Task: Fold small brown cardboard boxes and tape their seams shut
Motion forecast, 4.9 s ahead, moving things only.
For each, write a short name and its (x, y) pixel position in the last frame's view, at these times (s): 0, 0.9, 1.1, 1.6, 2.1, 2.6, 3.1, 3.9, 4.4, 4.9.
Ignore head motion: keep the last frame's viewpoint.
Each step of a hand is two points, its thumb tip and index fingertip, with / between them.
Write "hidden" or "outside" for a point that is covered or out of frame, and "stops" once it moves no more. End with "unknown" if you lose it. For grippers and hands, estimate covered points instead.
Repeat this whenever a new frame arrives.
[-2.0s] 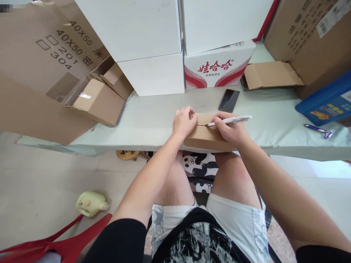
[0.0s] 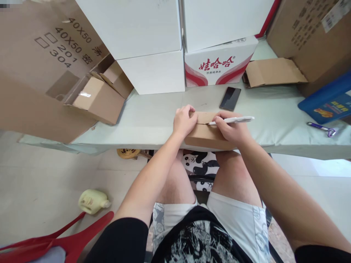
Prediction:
small brown cardboard box: (209, 132) (209, 132) (209, 132) (209, 133) (209, 132) (213, 131) (212, 131) (209, 135) (213, 138) (207, 131)
white utility knife: (232, 120) (232, 119) (232, 119) (231, 120) (236, 119) (273, 119) (262, 126) (244, 136) (253, 124) (244, 120)
right hand: (215, 119)/(215, 126) (215, 118)/(215, 126) (215, 118)/(216, 126) (214, 120)/(216, 127) (220, 120)/(220, 126) (251, 121)/(246, 124) unknown

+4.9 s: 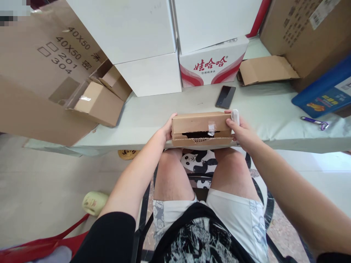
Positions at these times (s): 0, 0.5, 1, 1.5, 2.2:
small brown cardboard box: (202, 129) (200, 121) (201, 118) (201, 117) (198, 116)
white utility knife: (235, 117) (230, 110) (236, 114) (239, 118) (243, 118)
left hand: (178, 113)/(183, 124) (187, 109)/(188, 103) (192, 112)/(191, 107) (192, 109)/(190, 105) (191, 105)/(190, 104)
right hand: (225, 120)/(221, 114) (219, 111)/(219, 107) (226, 117)/(227, 113) (235, 125)/(235, 114) (211, 113)/(210, 108)

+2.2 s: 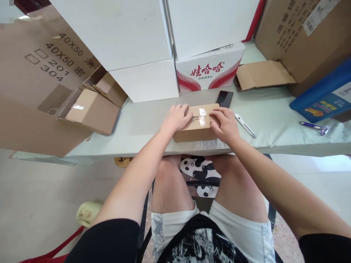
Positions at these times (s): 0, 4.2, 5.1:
small brown cardboard box: (197, 123) (223, 111) (266, 71)
left hand: (191, 111)/(189, 110) (195, 90)/(196, 92) (201, 119)/(199, 114)
right hand: (212, 121)/(210, 115) (232, 136)/(230, 131) (261, 75)/(256, 80)

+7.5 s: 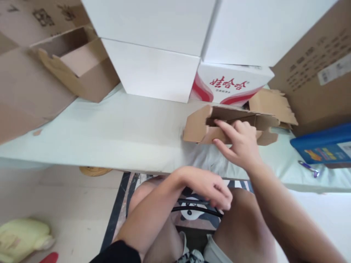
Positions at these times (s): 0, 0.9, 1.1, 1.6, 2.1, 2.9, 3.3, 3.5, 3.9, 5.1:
small brown cardboard box: (228, 126) (225, 128) (222, 132) (216, 132) (211, 135) (205, 133) (208, 136) (209, 135) (206, 122) (205, 134)
left hand: (230, 210)/(217, 207) (206, 137)/(196, 134) (207, 138)/(198, 127) (187, 133)/(201, 124) (186, 133)/(199, 124) (198, 134)/(191, 109) (200, 143)/(200, 117) (206, 152)/(205, 122) (202, 132)/(198, 123) (197, 127)/(189, 128)
right hand: (214, 138)/(214, 122) (221, 142)/(223, 147) (219, 146)/(221, 152) (224, 153)/(220, 152) (252, 134)/(259, 127) (243, 147)/(244, 125) unknown

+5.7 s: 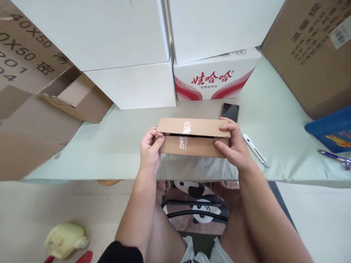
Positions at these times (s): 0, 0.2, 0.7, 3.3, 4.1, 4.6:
small brown cardboard box: (193, 137) (193, 137) (192, 136) (190, 144) (205, 143) (204, 144)
right hand: (213, 143)/(219, 130) (214, 142)/(219, 130) (209, 164)/(215, 131) (236, 157)/(217, 121) (232, 128)/(231, 119) (233, 130)/(224, 128)

